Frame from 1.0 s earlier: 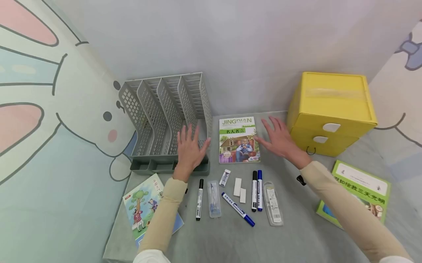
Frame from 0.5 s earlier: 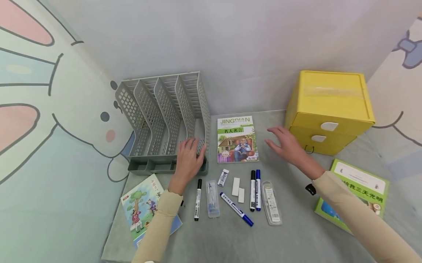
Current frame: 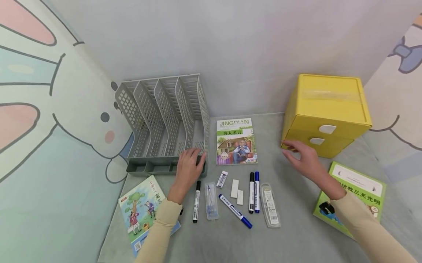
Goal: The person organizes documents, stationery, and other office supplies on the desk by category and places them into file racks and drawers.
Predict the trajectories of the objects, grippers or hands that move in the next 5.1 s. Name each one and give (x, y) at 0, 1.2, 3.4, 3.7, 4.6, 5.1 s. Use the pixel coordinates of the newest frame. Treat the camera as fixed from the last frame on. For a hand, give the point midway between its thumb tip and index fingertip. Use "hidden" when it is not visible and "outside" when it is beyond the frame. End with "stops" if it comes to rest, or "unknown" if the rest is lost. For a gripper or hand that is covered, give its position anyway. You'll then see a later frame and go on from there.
right hand: (286, 150) (349, 170) (390, 208) (389, 208) unknown

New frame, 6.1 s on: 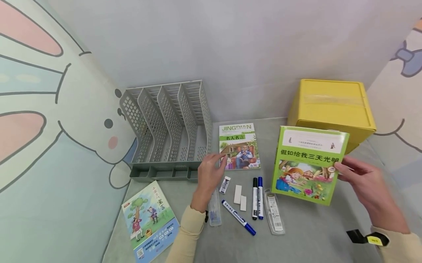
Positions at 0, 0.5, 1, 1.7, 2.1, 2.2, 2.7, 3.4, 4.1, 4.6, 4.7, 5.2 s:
green-bordered picture book: (310, 165) (287, 156) (266, 152) (253, 147) (247, 143) (246, 142) (231, 134) (206, 127) (183, 124) (184, 122) (185, 121) (189, 119)
left hand: (227, 157) (239, 153) (244, 152) (235, 153) (230, 154) (229, 154) (216, 149) (195, 145) (174, 144) (178, 136) (179, 135) (184, 132)
right hand: (340, 161) (314, 151) (292, 145) (277, 137) (269, 133) (267, 132) (265, 130) (267, 135) (262, 143) (259, 145) stops

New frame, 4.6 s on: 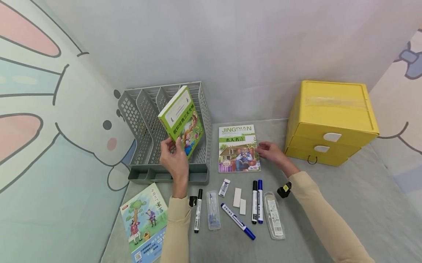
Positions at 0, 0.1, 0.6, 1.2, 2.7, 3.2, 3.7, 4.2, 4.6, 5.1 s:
left hand: (176, 138) (177, 137) (183, 134) (186, 134) (190, 136) (189, 136) (188, 136) (188, 138) (187, 140) (190, 147)

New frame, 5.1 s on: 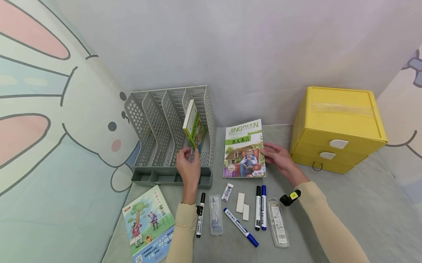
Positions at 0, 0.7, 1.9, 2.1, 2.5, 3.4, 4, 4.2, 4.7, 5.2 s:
white JINGDIAN book: (244, 149) (247, 150) (239, 152) (239, 151) (238, 148) (218, 136) (197, 130) (191, 130) (182, 133) (184, 132)
left hand: (193, 150) (211, 157) (220, 164) (218, 163) (215, 160) (198, 154) (180, 152) (176, 152) (169, 151) (173, 147)
right hand: (264, 147) (269, 149) (268, 152) (266, 150) (262, 147) (251, 145) (240, 153) (236, 155) (228, 158) (219, 159)

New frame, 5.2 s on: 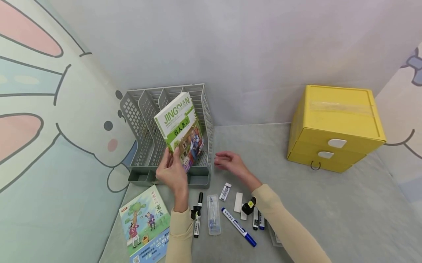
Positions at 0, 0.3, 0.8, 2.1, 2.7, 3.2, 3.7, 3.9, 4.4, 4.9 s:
white JINGDIAN book: (181, 131) (186, 129) (191, 127) (193, 123) stops
left hand: (170, 147) (175, 144) (181, 138) (193, 142) (192, 141) (190, 141) (190, 143) (189, 145) (183, 154) (177, 169)
right hand: (216, 159) (211, 158) (209, 156) stops

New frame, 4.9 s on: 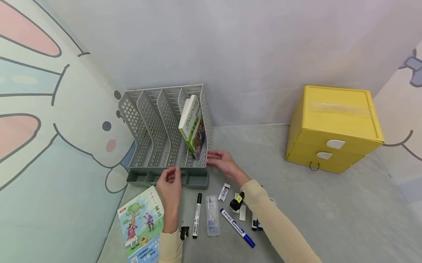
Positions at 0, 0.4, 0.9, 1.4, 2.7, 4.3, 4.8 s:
blue book with tree cover: (142, 225) (142, 225) (142, 225) (142, 225) (142, 225) (152, 225) hidden
left hand: (176, 169) (168, 179) (155, 194) (147, 208) (124, 244) (129, 244) unknown

